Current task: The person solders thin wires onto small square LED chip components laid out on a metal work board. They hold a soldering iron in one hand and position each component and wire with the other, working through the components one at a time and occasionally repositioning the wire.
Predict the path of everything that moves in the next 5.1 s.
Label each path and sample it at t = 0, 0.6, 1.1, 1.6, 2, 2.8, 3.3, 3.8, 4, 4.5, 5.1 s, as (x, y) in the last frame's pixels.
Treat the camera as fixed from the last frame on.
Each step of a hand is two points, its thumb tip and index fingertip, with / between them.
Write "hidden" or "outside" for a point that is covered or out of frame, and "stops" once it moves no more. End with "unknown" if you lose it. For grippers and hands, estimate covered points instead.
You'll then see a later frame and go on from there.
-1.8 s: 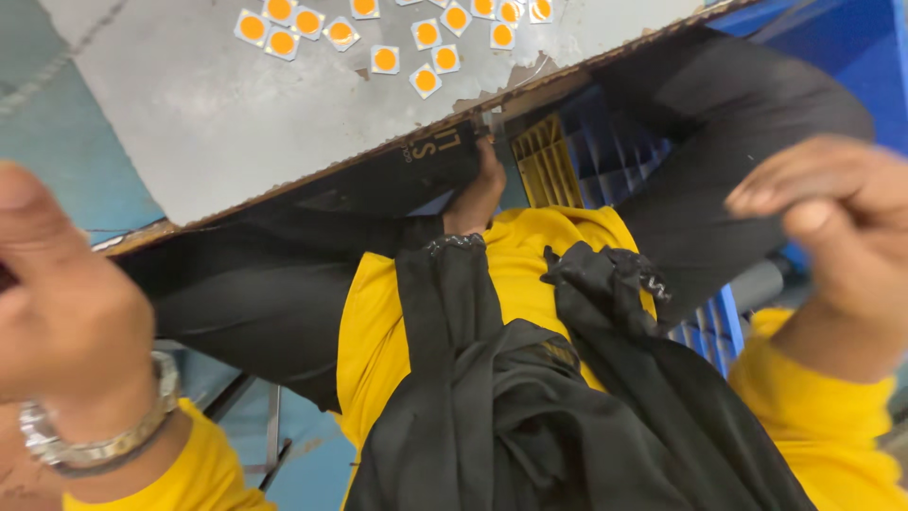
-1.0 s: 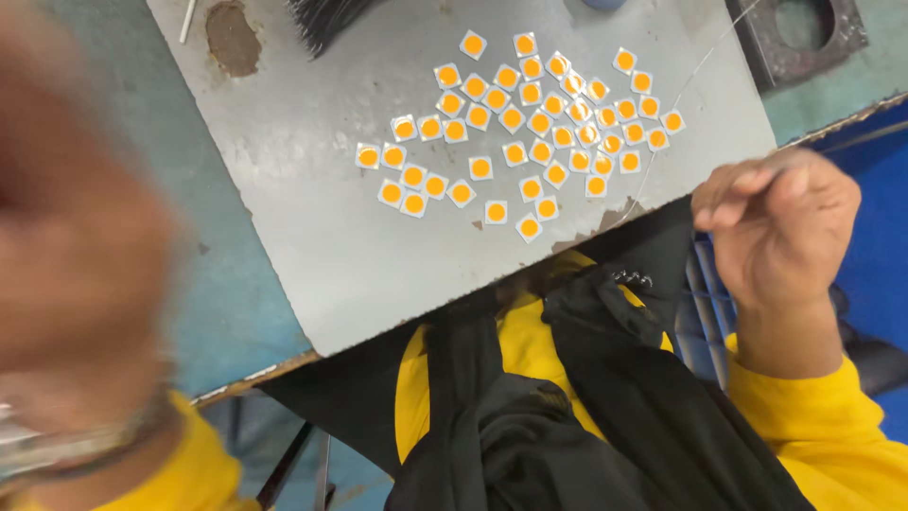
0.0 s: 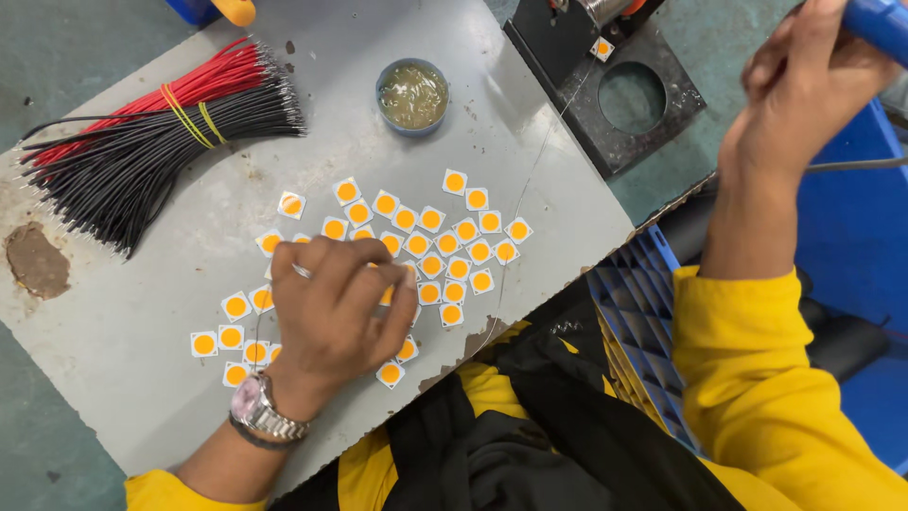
blue soldering iron: (872, 20) (902, 217) (835, 223) (787, 210) (772, 196) (802, 221) (775, 225) (755, 227) (755, 227) (774, 232) (754, 249)
thin solder wire: (258, 329) (331, 330) (352, 325) stops
left hand: (404, 274)/(394, 273) (479, 318)/(471, 316) (496, 315)/(485, 308) (495, 319)/(483, 317) (487, 317)/(482, 315) (492, 319)/(483, 315) (495, 321)/(481, 313) (490, 317)/(481, 311) (487, 315)/(482, 307) (492, 330)/(482, 330) (490, 328)/(482, 324)
right hand: outside/(819, 10) outside (799, 198)/(806, 202) (725, 188)/(736, 188) (712, 171)/(730, 185) (747, 194)/(764, 202) (706, 203)/(727, 208) (687, 205)/(708, 211) (682, 205)/(703, 211) (699, 212)/(725, 209) (685, 226)/(707, 225)

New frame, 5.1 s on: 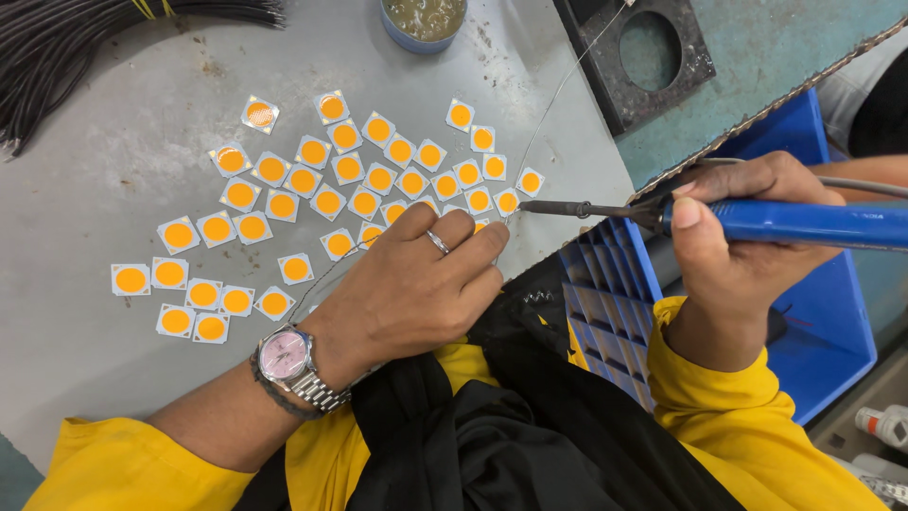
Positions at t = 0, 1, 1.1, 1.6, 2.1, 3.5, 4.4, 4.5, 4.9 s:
blue soldering iron: (752, 221) (749, 204) (749, 203) (769, 211) (740, 191) (722, 122) (735, 120) (758, 129) (740, 150)
thin solder wire: (324, 274) (322, 275) (322, 276) (320, 277) (321, 263) (316, 236) (316, 238) (318, 248) (320, 245)
left hand: (473, 288)/(466, 283) (471, 283)/(462, 282) (472, 282)/(461, 283) (476, 291)/(464, 286) (468, 275)/(458, 273) (453, 226)/(444, 226) (455, 226)/(442, 229) (459, 233)/(449, 236) (463, 235)/(456, 231)
right hand: (687, 194)/(702, 197) (692, 180)/(703, 187) (690, 180)/(705, 186) (709, 184)/(725, 186) (671, 170)/(691, 177) (652, 103)/(675, 118) (667, 99)/(691, 107) (691, 104)/(719, 114) (671, 131)/(694, 144)

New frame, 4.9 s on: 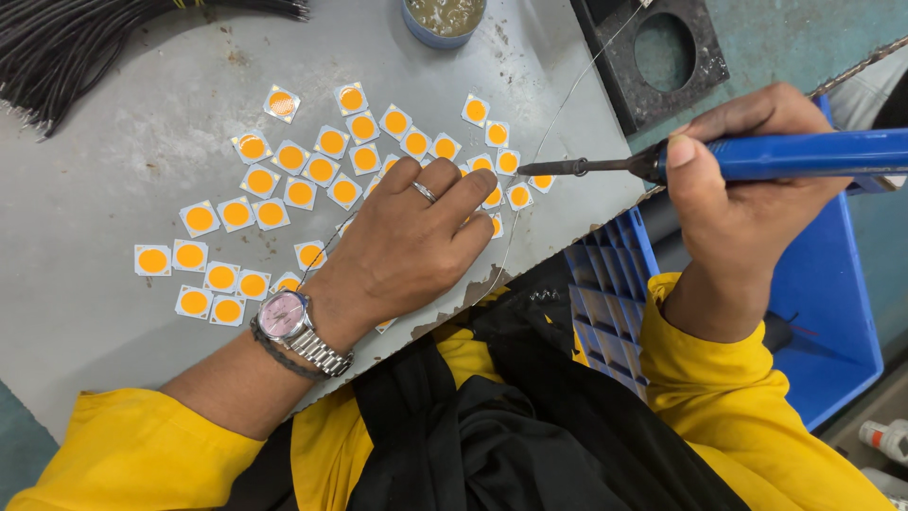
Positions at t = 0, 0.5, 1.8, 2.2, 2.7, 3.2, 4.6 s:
blue soldering iron: (745, 158) (736, 162) (754, 171) (750, 175) (736, 190) (772, 168) (737, 130)
left hand: (470, 233)/(465, 229) (468, 228)/(460, 227) (459, 200)/(448, 205) (458, 195)/(447, 199) (460, 196)/(446, 201) (457, 195)/(453, 193) (460, 189)/(451, 193)
right hand: (678, 138)/(700, 151) (670, 143)/(690, 153) (694, 140)/(715, 144) (685, 145)/(705, 154) (672, 168)/(692, 173) (725, 137)/(743, 145) (677, 108)/(701, 119)

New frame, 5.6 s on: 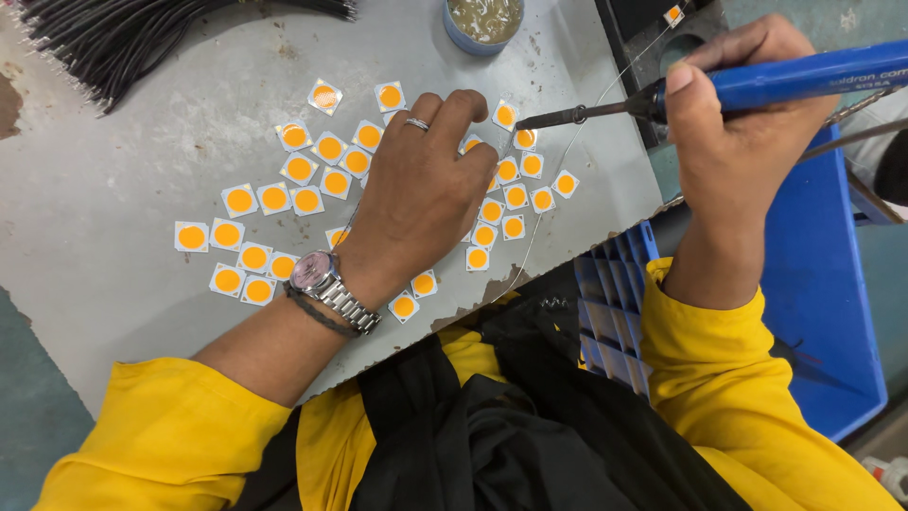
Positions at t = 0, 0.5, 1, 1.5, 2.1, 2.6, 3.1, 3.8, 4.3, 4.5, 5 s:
blue soldering iron: (738, 88) (732, 64) (731, 64) (747, 69) (749, 92) (745, 96) (742, 106) (749, 102) (750, 176) (729, 196) (724, 185)
thin solder wire: (348, 227) (496, 128) (497, 128) (497, 124) (495, 139) (505, 145) (507, 144) (504, 145) (429, 243) (393, 291) (278, 441)
left hand: (475, 171)/(471, 168) (477, 149)/(465, 145) (479, 144)/(465, 143) (480, 142)/(467, 140) (476, 154)/(463, 155) (473, 168)/(465, 168) (466, 165)/(468, 163) (483, 161)/(468, 162) (452, 152)/(444, 149) (451, 154)/(446, 148) (402, 184)/(402, 176)
right hand: (680, 67)/(706, 90) (678, 38)/(702, 58) (677, 38)/(706, 53) (696, 37)/(724, 58) (689, 67)/(719, 81) (685, 72)/(711, 88) (679, 84)/(709, 96) (698, 80)/(722, 88) (787, 153)/(762, 173) (756, 178)/(737, 200) (757, 167)/(727, 174)

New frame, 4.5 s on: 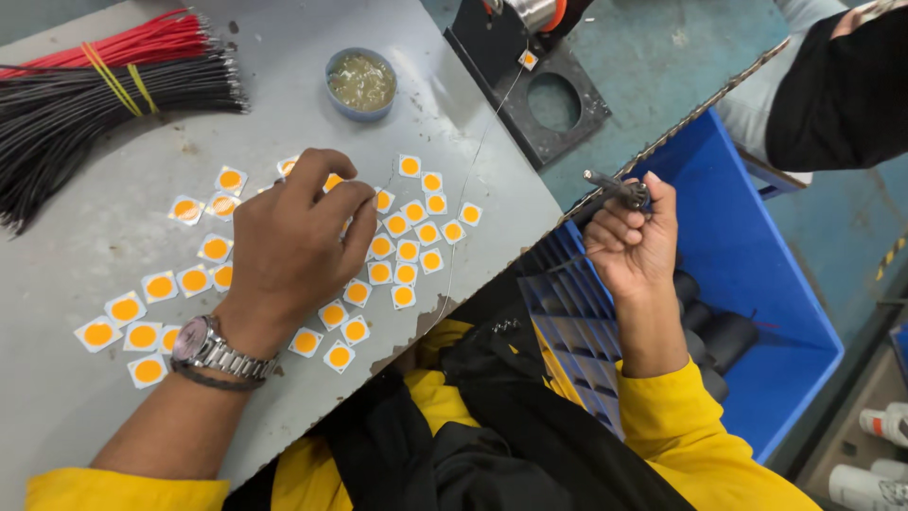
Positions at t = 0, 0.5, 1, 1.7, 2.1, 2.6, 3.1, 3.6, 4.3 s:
blue soldering iron: (634, 194) (627, 186) (647, 166) (583, 127) (587, 122) (596, 138) (618, 146) (619, 167) (630, 170)
thin solder wire: (328, 342) outside (276, 435) (281, 434) (282, 432) (283, 438) stops
left hand: (369, 206)/(363, 202) (319, 243)/(316, 235) (397, 253)/(380, 256) (392, 245)/(373, 247) (389, 242)/(374, 246) (397, 250)/(386, 251) (397, 248)/(387, 248) (402, 254)/(396, 248) (408, 258)/(400, 255)
right hand: (652, 175)/(641, 197) (649, 166)/(627, 176) (676, 152)/(661, 155) (538, 124)/(562, 124) (545, 112)/(575, 104) (543, 147)/(564, 134) (576, 141)/(599, 138) (579, 159)/(604, 158) (590, 160)/(608, 159)

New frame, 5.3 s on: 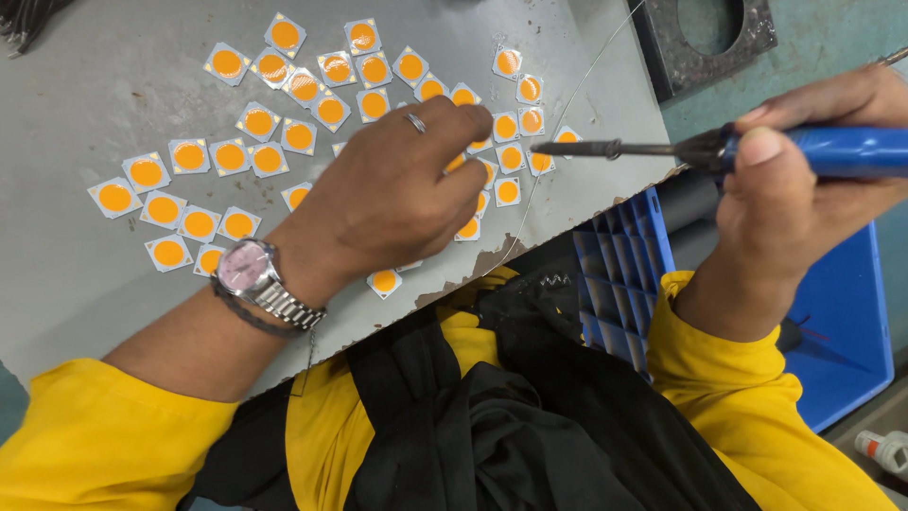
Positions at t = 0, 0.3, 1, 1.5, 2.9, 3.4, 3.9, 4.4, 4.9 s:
blue soldering iron: (802, 150) (776, 135) (759, 124) (786, 104) (744, 82) (727, 82) (759, 50) (748, 50) (760, 48)
thin solder wire: (309, 355) (311, 355) (311, 355) (312, 354) (317, 345) (317, 344) (325, 336) (329, 334) (325, 329)
left hand: (468, 184)/(454, 179) (460, 178)/(441, 177) (460, 178)/(445, 174) (452, 167)/(443, 163) (437, 155)/(430, 144) (434, 167)/(427, 151) (440, 131)/(431, 134) (430, 122)/(431, 125) (423, 120)/(413, 123)
right hand: (755, 138)/(776, 127) (728, 120)/(751, 121) (676, 112)/(698, 118) (703, 91)/(724, 95) (670, 69)/(701, 73) (652, 95)/(677, 85) (708, 36)/(734, 27) (687, 38)/(717, 34) (711, 26)/(732, 24)

